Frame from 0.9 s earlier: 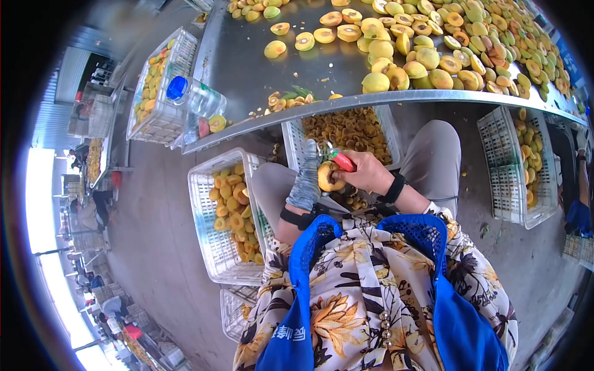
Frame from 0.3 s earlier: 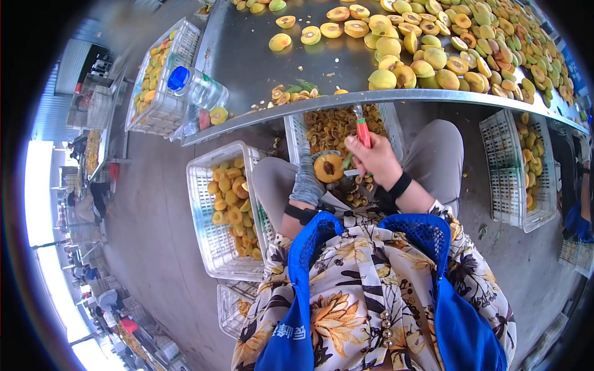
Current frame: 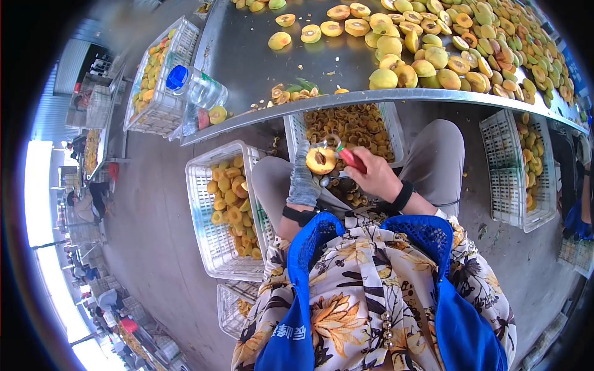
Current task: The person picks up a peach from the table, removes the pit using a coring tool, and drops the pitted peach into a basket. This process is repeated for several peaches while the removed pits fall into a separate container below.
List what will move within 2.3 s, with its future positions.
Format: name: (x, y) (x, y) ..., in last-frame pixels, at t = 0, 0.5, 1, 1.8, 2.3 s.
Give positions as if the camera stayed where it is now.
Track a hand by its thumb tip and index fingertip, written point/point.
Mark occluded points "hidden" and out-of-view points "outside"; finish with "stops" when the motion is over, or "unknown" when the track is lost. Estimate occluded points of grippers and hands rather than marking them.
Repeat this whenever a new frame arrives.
yellow peach half: (321, 160) (326, 162) (335, 160) (333, 163) (285, 162)
red-handled coring tool: (348, 156) (342, 171) (346, 178) (340, 183) (344, 142)
left hand: (304, 144)/(324, 147) (310, 143)/(328, 146) (326, 139)/(340, 142) (324, 139)/(341, 147) (262, 148)/(284, 144)
right hand: (351, 168)/(355, 150) (346, 184)/(353, 175) (349, 195)/(351, 185) (343, 207)/(339, 204) (343, 158)/(352, 153)

